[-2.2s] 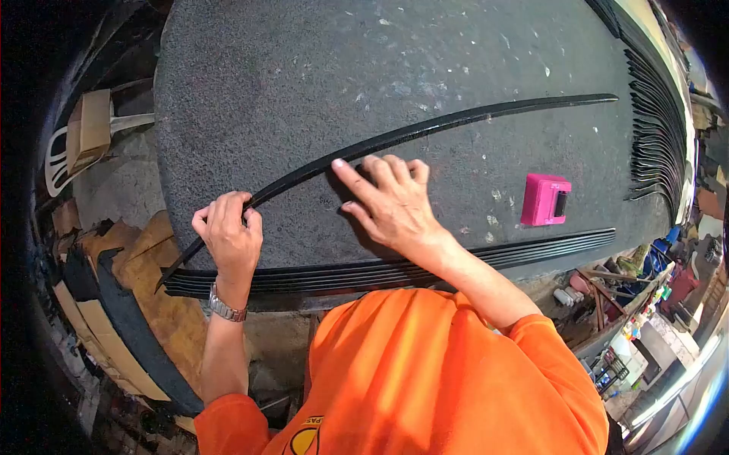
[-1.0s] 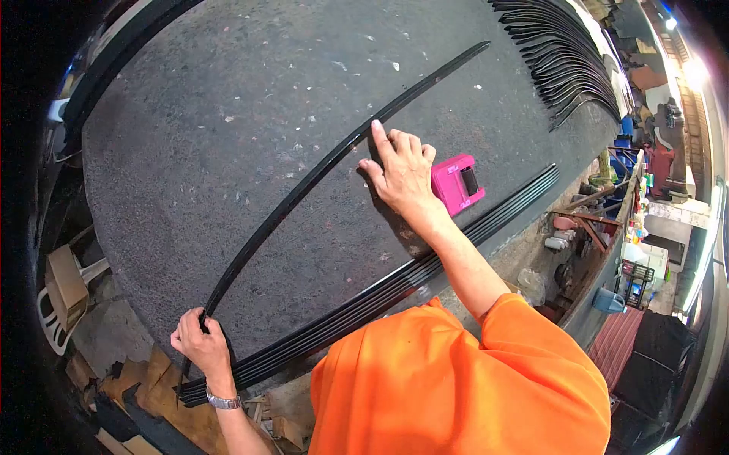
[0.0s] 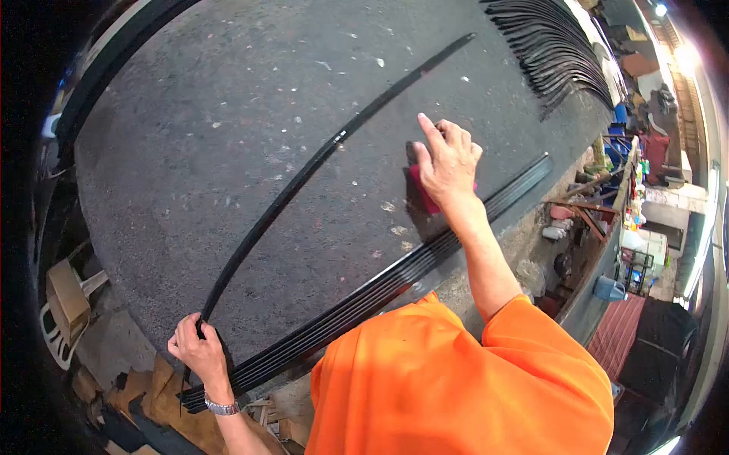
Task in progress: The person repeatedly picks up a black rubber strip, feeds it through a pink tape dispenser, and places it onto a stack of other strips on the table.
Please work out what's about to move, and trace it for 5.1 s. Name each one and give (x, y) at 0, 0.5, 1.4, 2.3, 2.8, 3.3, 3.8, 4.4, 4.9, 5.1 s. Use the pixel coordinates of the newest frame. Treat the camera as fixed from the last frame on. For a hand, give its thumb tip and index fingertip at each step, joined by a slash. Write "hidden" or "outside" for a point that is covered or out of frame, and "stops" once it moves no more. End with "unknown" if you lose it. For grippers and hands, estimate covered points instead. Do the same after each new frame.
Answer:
long black rubber strip: (310, 167) (337, 159) (274, 231) (280, 224) (257, 251) (246, 265) (242, 269) (238, 274) (250, 257) (254, 252)
left hand: (200, 323)/(194, 315) (230, 265)/(226, 253) (214, 327)/(209, 320) stops
right hand: (419, 147)/(422, 119) (481, 199)/(472, 178) (307, 261)/(283, 225) (307, 255)/(288, 217) (287, 282)/(256, 254) (262, 317)/(224, 301) (271, 303)/(235, 286) (263, 315)/(226, 300) (287, 283)/(255, 255) (285, 291)/(252, 263)

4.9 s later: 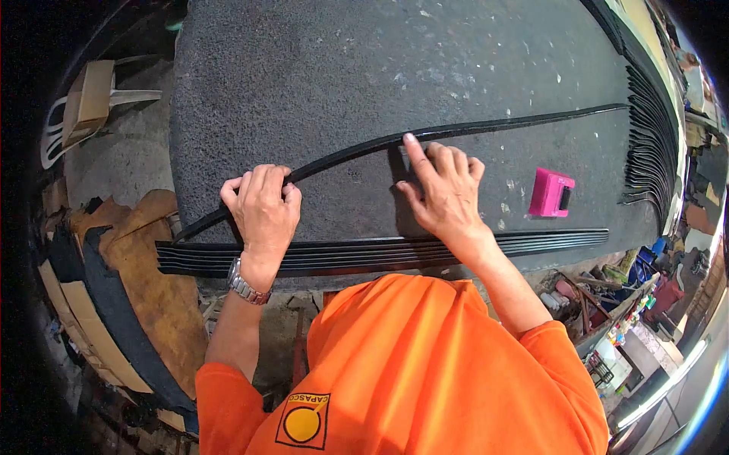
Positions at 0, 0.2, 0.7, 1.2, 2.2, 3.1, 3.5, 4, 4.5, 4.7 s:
long black rubber strip: (390, 140) (397, 138) (412, 135) (420, 133) (425, 134) (498, 109) (494, 99) (550, 118) (608, 149) (621, 198)
left hand: (284, 185)/(285, 173) (285, 184)/(286, 173) (286, 183)/(286, 173) (286, 184)/(286, 173) (289, 184)/(287, 175) (282, 186)/(277, 173) (280, 184)/(275, 173) (282, 186)/(276, 174) (171, 215)/(160, 192) (133, 249)/(107, 238)
right hand: (407, 187)/(410, 140) (399, 194)/(400, 145) (424, 183)/(432, 137) (434, 176)/(445, 135) (482, 184)/(497, 160) (592, 189)/(605, 183) (612, 177)/(627, 164) (615, 111)/(618, 99) (654, 160)/(666, 149) (659, 193)/(673, 188)

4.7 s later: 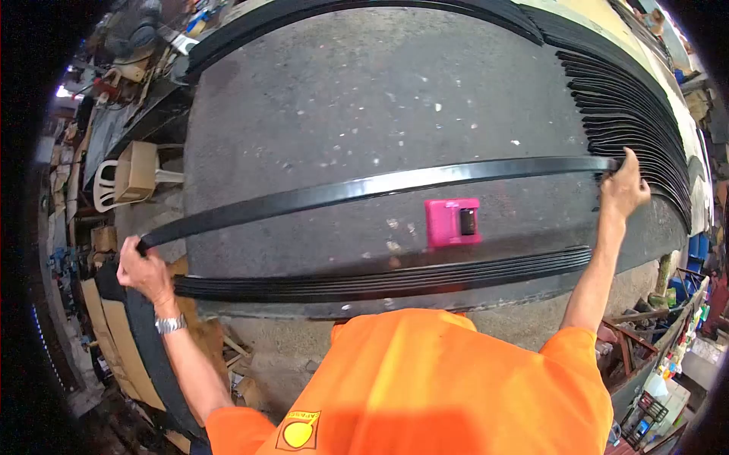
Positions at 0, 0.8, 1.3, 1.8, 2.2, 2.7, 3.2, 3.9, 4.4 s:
long black rubber strip: (382, 183) (327, 261) (292, 252) (307, 239) (340, 185) (350, 127) (337, 134) (320, 175) (322, 192)
left hand: (146, 244)/(137, 234) (142, 239)/(133, 239) (142, 230)/(131, 226) (156, 219)/(153, 210) (186, 234)/(182, 227) (200, 240)/(196, 235) (271, 170)/(269, 150) (261, 203)/(261, 194) (260, 216)/(262, 205)
right hand: (616, 166)/(628, 147) (620, 255)/(641, 244) (619, 272)/(637, 256) (606, 274)/(622, 248) (573, 168)/(571, 148) (520, 114)/(517, 99) (493, 166)/(499, 150) (444, 155)/(449, 143) (386, 212)/(383, 185)

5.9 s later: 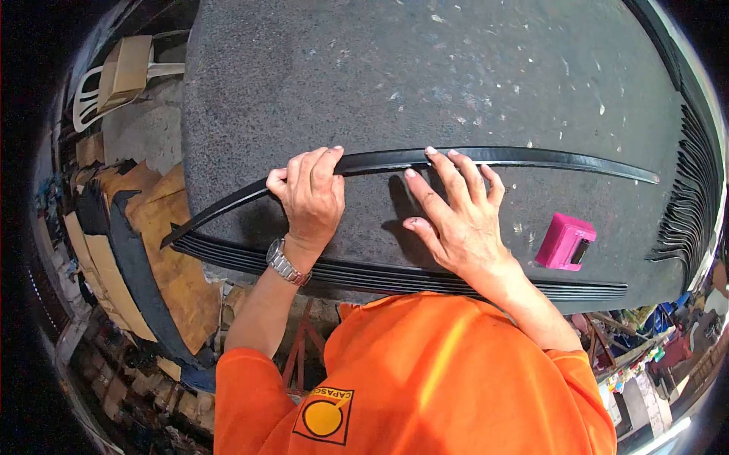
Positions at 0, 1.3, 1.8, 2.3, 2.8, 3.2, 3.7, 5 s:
long black rubber strip: (393, 159) (503, 142) (506, 143) (464, 167) (459, 169) (458, 168) (515, 162) outside
left hand: (331, 172)/(336, 149) (327, 166)/(329, 135) (323, 168)/(328, 128) (268, 195)/(265, 170) (270, 199)/(266, 175) (272, 199)/(272, 175) (226, 183)/(222, 145) outside
right hand: (412, 223)/(415, 180) (541, 258)/(558, 233) (638, 181)/(649, 152) (643, 195)/(649, 172) (640, 195)/(648, 174) (641, 196)/(647, 174) (650, 198)/(658, 175) (654, 69)/(663, 66)

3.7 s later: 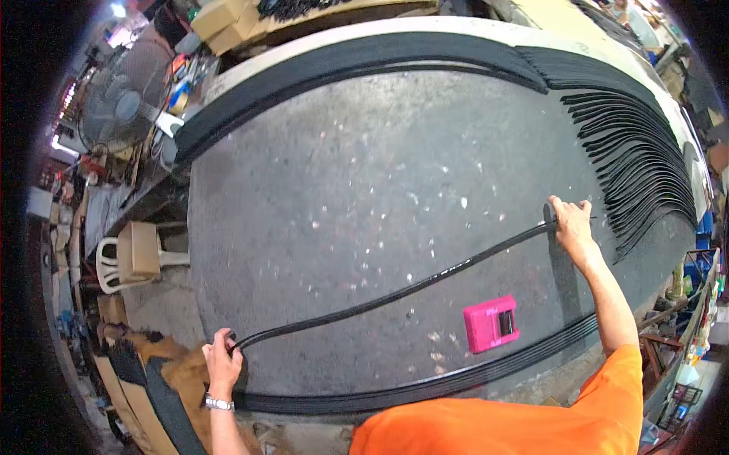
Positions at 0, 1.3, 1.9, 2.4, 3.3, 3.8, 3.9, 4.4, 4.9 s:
long black rubber strip: (393, 297) (394, 75) (378, 77) (337, 90) (320, 87) (322, 86) (324, 87) (338, 78) (338, 78)
left hand: (235, 353)/(228, 331) (269, 137)/(263, 115) (282, 151)/(276, 140) (230, 156)/(219, 135) (222, 148)/(212, 128) (206, 155)/(200, 129) (202, 164)/(196, 139) (214, 162)/(204, 150) (210, 163)/(193, 167)
right hand: (562, 222)/(553, 199) (506, 107)/(512, 93) (527, 108)/(541, 105) (511, 144)/(524, 132) unknown

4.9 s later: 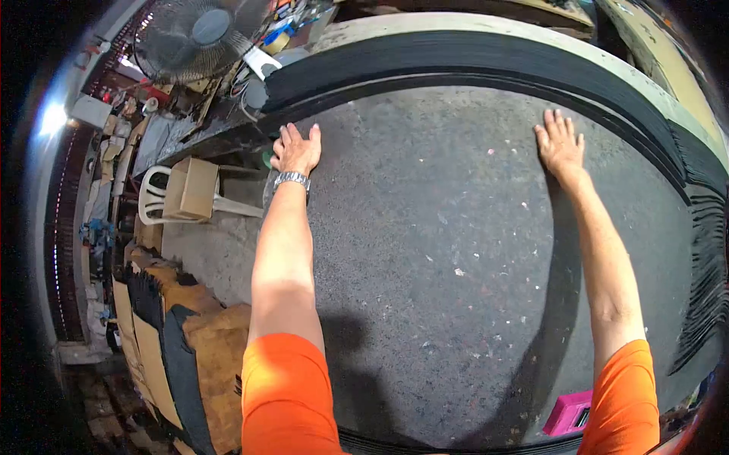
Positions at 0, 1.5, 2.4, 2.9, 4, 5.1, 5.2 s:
bundle of black rubber strips: (501, 450) (501, 450) (525, 409) (527, 404) (536, 409) (482, 393) (492, 405)
left hand: (315, 129)/(288, 126) (410, 398)/(387, 370) (531, 451)/(526, 443) outside/(550, 444) (551, 454)/(557, 445) outside/(551, 448) outside
right hand: (537, 129)/(548, 111) outside (641, 421)/(653, 411) (640, 417)/(650, 408) (656, 389)/(666, 377) (610, 418)/(622, 405) (610, 427)/(621, 418)

